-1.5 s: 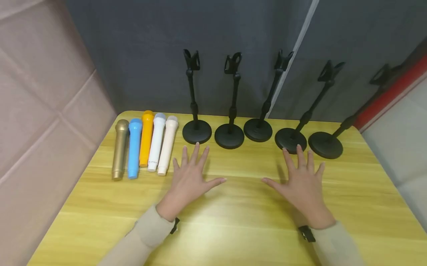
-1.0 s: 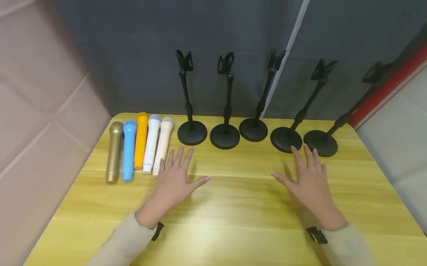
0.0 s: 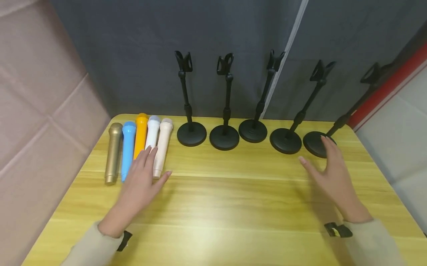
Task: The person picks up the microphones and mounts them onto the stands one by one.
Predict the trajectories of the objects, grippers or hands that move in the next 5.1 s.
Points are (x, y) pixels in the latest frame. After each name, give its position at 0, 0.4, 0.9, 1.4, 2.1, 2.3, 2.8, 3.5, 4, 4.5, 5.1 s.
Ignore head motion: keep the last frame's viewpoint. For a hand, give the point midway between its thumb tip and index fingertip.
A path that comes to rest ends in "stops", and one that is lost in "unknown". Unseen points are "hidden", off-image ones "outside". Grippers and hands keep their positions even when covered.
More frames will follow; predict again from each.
gold microphone: (113, 153) (113, 153) (113, 153) (113, 153) (113, 153) (113, 153) (113, 153) (112, 151) (106, 148) (109, 144) (122, 141)
left hand: (161, 161) (135, 155) (116, 151) (104, 150) (97, 150) (97, 149) (101, 147) (110, 155) (107, 151) (110, 146) (124, 140)
right hand: (315, 147) (331, 140) (346, 135) (359, 124) (355, 118) (351, 117) (352, 113) (346, 110) (342, 111) (341, 115) (341, 116)

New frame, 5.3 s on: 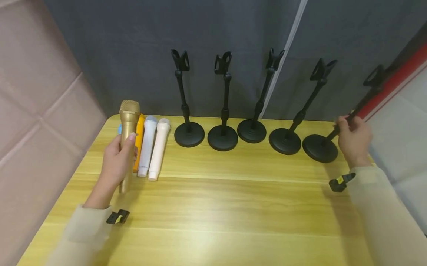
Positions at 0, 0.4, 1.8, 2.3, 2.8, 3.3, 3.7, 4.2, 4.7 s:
gold microphone: (127, 144) (144, 145) (196, 146) (202, 140) (207, 141) (214, 137) (217, 128) (224, 121) (222, 111)
black microphone stand: (341, 125) (343, 128) (336, 144) (330, 151) (318, 156) (301, 158) (287, 158) (274, 160) (257, 163)
left hand: (132, 140) (151, 139) (202, 137) (209, 135) (218, 134) (222, 134) (227, 128) (233, 120) (231, 110)
right hand: (343, 118) (342, 122) (334, 139) (326, 146) (312, 152) (295, 156) (280, 157) (265, 160) (250, 163)

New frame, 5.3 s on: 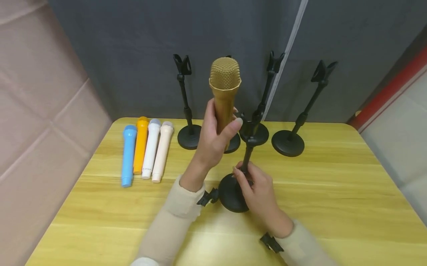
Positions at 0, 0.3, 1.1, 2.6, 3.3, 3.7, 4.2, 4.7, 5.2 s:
gold microphone: (224, 109) (232, 109) (235, 110) (235, 113) (235, 113) (235, 113) (236, 113) (244, 119) (242, 117)
black microphone stand: (244, 169) (236, 171) (235, 172) (233, 178) stops
left hand: (234, 108) (245, 113) (248, 115) (247, 117) (247, 116) (247, 117) (247, 118) (253, 123) (253, 123)
right hand: (235, 171) (228, 175) (226, 175) (218, 189) stops

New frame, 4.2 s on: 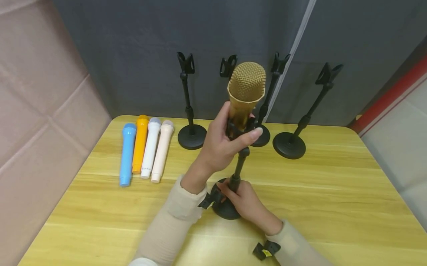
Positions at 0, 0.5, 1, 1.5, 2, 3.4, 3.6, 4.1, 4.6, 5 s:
gold microphone: (240, 114) (248, 120) stops
left hand: (254, 120) (259, 125) (259, 125) (256, 121) (246, 121) (242, 185) stops
right hand: (220, 191) (221, 191) (222, 191) (221, 191) (220, 192) (219, 193) (224, 195) stops

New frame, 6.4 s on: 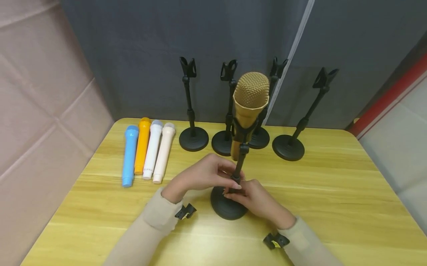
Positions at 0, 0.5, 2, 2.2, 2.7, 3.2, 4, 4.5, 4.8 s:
gold microphone: (246, 120) (246, 120) (246, 120) (246, 120) (246, 120) (246, 120) (241, 128) (239, 136) (238, 140)
left hand: (241, 185) (241, 184) (241, 184) (241, 186) (242, 185) (245, 175) stops

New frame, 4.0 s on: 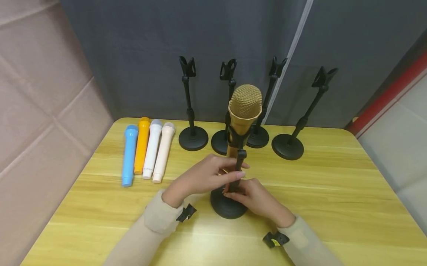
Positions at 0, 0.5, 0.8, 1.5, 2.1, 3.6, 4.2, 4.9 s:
gold microphone: (240, 127) (239, 135) (238, 139) (237, 143) (236, 148) stops
left hand: (246, 174) (246, 176) (246, 177) (245, 178) (243, 182) (236, 183) (238, 187) (237, 187)

